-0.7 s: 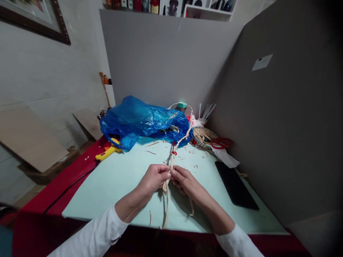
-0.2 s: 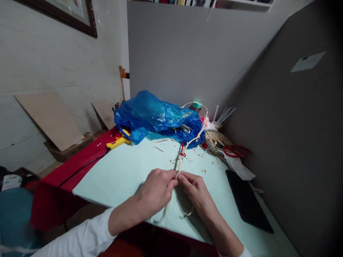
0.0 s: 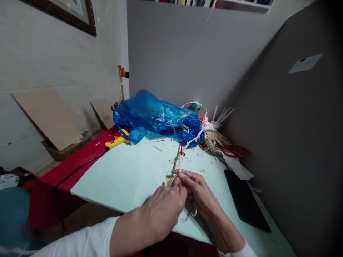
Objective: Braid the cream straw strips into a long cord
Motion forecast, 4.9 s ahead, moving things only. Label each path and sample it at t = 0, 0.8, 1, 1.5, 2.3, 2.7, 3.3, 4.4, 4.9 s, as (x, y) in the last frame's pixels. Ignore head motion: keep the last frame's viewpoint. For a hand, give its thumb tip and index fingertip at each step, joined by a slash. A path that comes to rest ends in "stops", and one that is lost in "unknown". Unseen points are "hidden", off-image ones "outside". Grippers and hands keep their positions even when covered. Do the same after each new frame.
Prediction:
left hand: (178, 196)/(181, 198) (180, 178)/(175, 185) (181, 178)/(179, 184) (185, 177)/(182, 182) (184, 179)/(183, 179) (179, 177)/(177, 177) (181, 197)/(185, 202) (185, 180)/(182, 182) (181, 180)/(177, 182)
right hand: (179, 172)/(172, 173) (183, 181)/(184, 193) (182, 183)/(182, 193) (180, 189)/(174, 189) (178, 172)/(178, 183) (178, 174)/(182, 186) (181, 175)/(176, 183) (181, 180)/(174, 179) (188, 184)/(184, 191)

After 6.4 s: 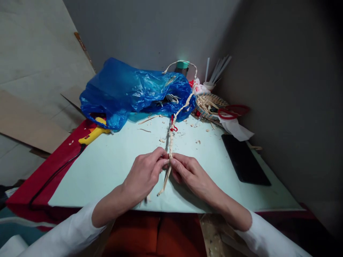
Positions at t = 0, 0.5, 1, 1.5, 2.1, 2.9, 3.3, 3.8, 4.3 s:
braided cream straw cord: (171, 141) (172, 141) (174, 138) (172, 138) (170, 140) (168, 139) (164, 138) stops
red-handled scissors: (227, 112) (227, 112) (227, 112) (227, 112) (227, 112) (224, 108) (197, 164) (178, 168) (179, 171)
left hand: (167, 159)/(168, 164) (165, 154)/(166, 160) (177, 165)/(176, 160) (173, 156)/(173, 160) (168, 157)/(169, 159) (166, 157)/(168, 159) (164, 157)/(167, 158) (164, 158)/(167, 160) (165, 158)/(165, 163)
right hand: (170, 158)/(174, 174) (171, 157)/(174, 178) (174, 153)/(162, 149) (172, 154)/(161, 148) (175, 153)/(166, 146) (226, 107)/(229, 104) (197, 170)/(194, 150) (182, 175)/(181, 163) (187, 176)/(184, 171)

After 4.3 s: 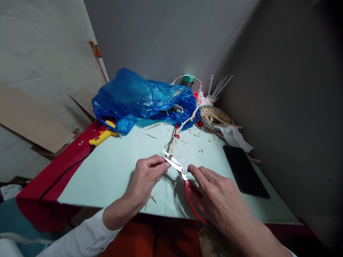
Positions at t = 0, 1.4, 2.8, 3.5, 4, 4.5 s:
braided cream straw cord: (173, 145) (180, 149) (178, 150) stops
red-handled scissors: (185, 177) (214, 140) stops
left hand: (172, 164)/(172, 168) (175, 173)/(180, 174) (181, 168)/(178, 174) (182, 169)/(179, 176) (178, 169)/(181, 169) (177, 175)/(175, 165)
right hand: (191, 182)/(188, 178) (177, 164)/(170, 168) (183, 174)/(185, 187) (179, 181)/(172, 185) (175, 188)/(171, 187) (172, 165)/(176, 179)

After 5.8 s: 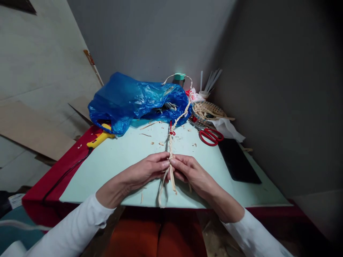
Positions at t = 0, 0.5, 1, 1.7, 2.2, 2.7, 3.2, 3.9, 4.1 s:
left hand: (174, 165)/(179, 163) (175, 167)/(174, 167) (174, 166)/(175, 161) (175, 162)/(173, 163) (173, 159)/(165, 165) (170, 157)/(164, 163) (169, 162)/(165, 164) stops
right hand: (170, 158)/(169, 173) (168, 157)/(167, 174) (169, 162)/(162, 159) (170, 167)/(163, 159) (186, 124)/(180, 125) (167, 106)/(168, 103) (167, 101)/(164, 98) (172, 100)/(170, 99) (174, 101)/(173, 102)

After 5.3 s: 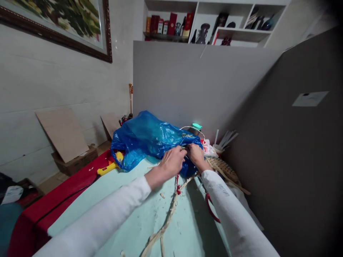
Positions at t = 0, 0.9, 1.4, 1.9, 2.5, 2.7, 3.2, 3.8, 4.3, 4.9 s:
wide cream straw husk: hidden (188, 148) (210, 141) (186, 153) (182, 175) (184, 176) (184, 177) (184, 177) (178, 175) (189, 176)
cream straw husk strip: hidden hidden hidden hidden hidden hidden hidden hidden (192, 176) (249, 184)
left hand: (182, 161)/(185, 159) (176, 145)/(181, 144) (172, 146)/(178, 142) (183, 155)/(187, 155) (182, 179)/(182, 179) (184, 180)/(184, 177) (184, 180)/(185, 179) (184, 179)/(185, 176) (180, 176)/(179, 172) (185, 176)/(181, 179)
right hand: (186, 150)/(188, 149) (196, 149)/(195, 151) (226, 158)/(226, 159) (192, 176)/(195, 180) (180, 181)/(183, 179) (186, 181)/(186, 181) (187, 182)/(187, 183) (189, 182)/(187, 184) (184, 185)/(183, 188) (248, 193)/(252, 189)

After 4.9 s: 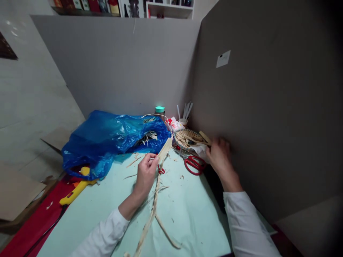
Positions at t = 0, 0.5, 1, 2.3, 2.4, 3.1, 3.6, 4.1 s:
wide cream straw husk: (163, 154) (167, 155) (167, 161) (166, 164) (165, 164) (165, 169) (164, 172) (160, 169)
cream straw husk strip: (207, 138) (209, 154) stops
left hand: (159, 157)/(158, 161) (163, 161)/(164, 166) (164, 161)/(163, 168) (165, 164)/(164, 164) (164, 163)/(165, 163) (165, 166)/(164, 167) (163, 169)/(164, 172) (159, 166)/(159, 167)
right hand: (208, 145)/(210, 141) (167, 156)/(168, 156) (167, 161)/(167, 163) (166, 163)/(165, 165) (165, 163)/(166, 166) (164, 166)/(165, 168) (164, 170)/(164, 170) (168, 167)/(168, 168)

